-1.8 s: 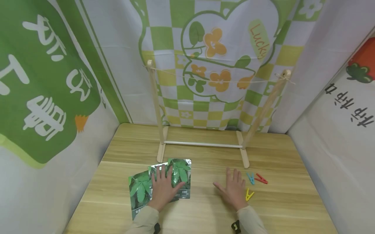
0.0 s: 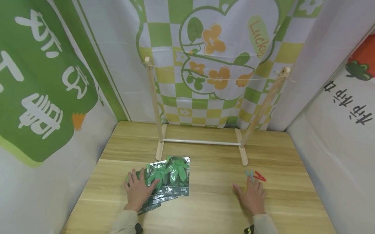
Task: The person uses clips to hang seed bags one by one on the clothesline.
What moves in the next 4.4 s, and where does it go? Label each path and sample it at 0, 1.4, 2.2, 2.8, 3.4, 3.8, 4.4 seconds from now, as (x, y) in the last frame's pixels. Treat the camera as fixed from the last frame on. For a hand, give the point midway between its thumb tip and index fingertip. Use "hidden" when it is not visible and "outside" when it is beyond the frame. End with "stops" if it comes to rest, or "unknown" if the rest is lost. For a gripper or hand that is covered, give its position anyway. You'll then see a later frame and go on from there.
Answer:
green seed bag: (144, 194) (144, 194) (142, 190) (141, 190) (138, 189) (136, 189) (129, 185)
yellow clip: (248, 192) (248, 192) (248, 189) (248, 186) (248, 186) (248, 185) (246, 182)
left hand: (147, 172) (134, 178) (133, 178) (129, 177) (125, 175) (122, 175) (116, 173)
right hand: (236, 178) (240, 189) (241, 187) (238, 185) (237, 184) (237, 183) (236, 180)

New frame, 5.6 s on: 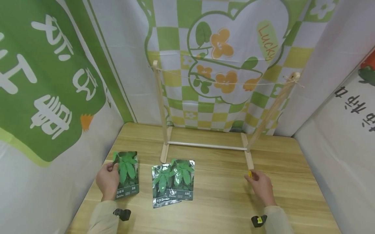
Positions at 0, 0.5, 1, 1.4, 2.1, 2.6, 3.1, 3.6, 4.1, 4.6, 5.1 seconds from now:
green seed bag: (127, 174) (126, 168) (138, 162) (147, 154) (162, 143) (168, 131) (170, 123) (174, 115) (175, 110) (176, 107) (177, 104)
yellow clip: (250, 174) (247, 166) (246, 157) (245, 148) (234, 129) (230, 115) (223, 99) (210, 87) (196, 72) (185, 66) (179, 66)
left hand: (112, 163) (110, 157) (120, 152) (130, 144) (146, 133) (151, 122) (154, 114) (156, 105) (158, 101) (159, 97) (160, 95)
right hand: (241, 172) (239, 163) (238, 156) (236, 147) (227, 130) (224, 114) (216, 99) (205, 85) (191, 71) (180, 64) (174, 62)

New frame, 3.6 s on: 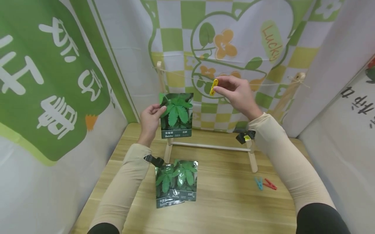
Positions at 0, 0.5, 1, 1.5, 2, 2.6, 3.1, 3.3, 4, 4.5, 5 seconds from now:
green seed bag: (177, 116) (178, 110) (179, 107) (180, 105) stops
yellow clip: (214, 87) (199, 73) (189, 67) (183, 67) (184, 73) (183, 77) (183, 79) stops
left hand: (160, 106) (161, 102) (162, 98) (164, 95) (165, 94) (166, 95) (167, 96) (167, 97) (167, 97) (164, 93) (162, 91)
right hand: (209, 85) (195, 71) (184, 64) (178, 63) (179, 67) (178, 72) (178, 73) (178, 73) (179, 73) (181, 73) (183, 72)

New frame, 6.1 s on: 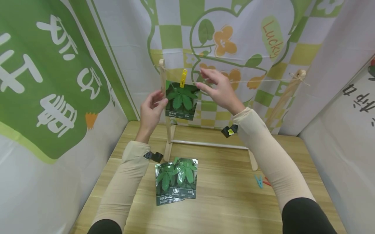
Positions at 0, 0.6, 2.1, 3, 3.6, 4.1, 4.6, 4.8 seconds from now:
left hand: (160, 96) (160, 104) (158, 123) (158, 133) (157, 139) (156, 145) (156, 151) (155, 153)
right hand: (193, 78) (198, 86) (212, 112) (220, 123) (226, 131) (231, 136) (235, 140) (236, 141)

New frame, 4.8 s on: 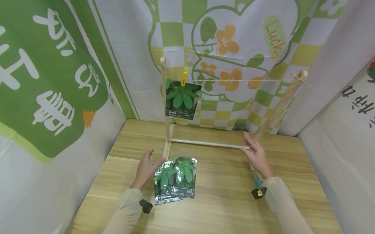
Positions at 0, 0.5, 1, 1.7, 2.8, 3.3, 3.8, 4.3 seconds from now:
left hand: (154, 153) (154, 158) (153, 162) (154, 166) (155, 169) (154, 169) (154, 168) (154, 166)
right hand: (236, 141) (243, 146) (254, 148) (262, 164) (259, 179) (257, 180) stops

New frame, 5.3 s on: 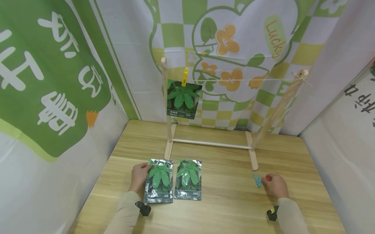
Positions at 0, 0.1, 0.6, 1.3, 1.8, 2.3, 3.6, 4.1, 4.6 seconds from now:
green seed bag: (159, 181) (158, 182) (159, 179) (164, 176) (166, 172) (166, 170) (167, 163) (169, 160) (169, 155)
red clip: (268, 178) (268, 178) (269, 175) (269, 172) (268, 168) (267, 164) (266, 153) (267, 150) (269, 146)
left hand: (147, 163) (145, 163) (145, 162) (148, 161) (149, 158) (149, 156) (149, 148) (150, 144) (150, 139)
right hand: (258, 176) (258, 176) (259, 173) (259, 169) (258, 164) (257, 160) (258, 150) (258, 146) (260, 142)

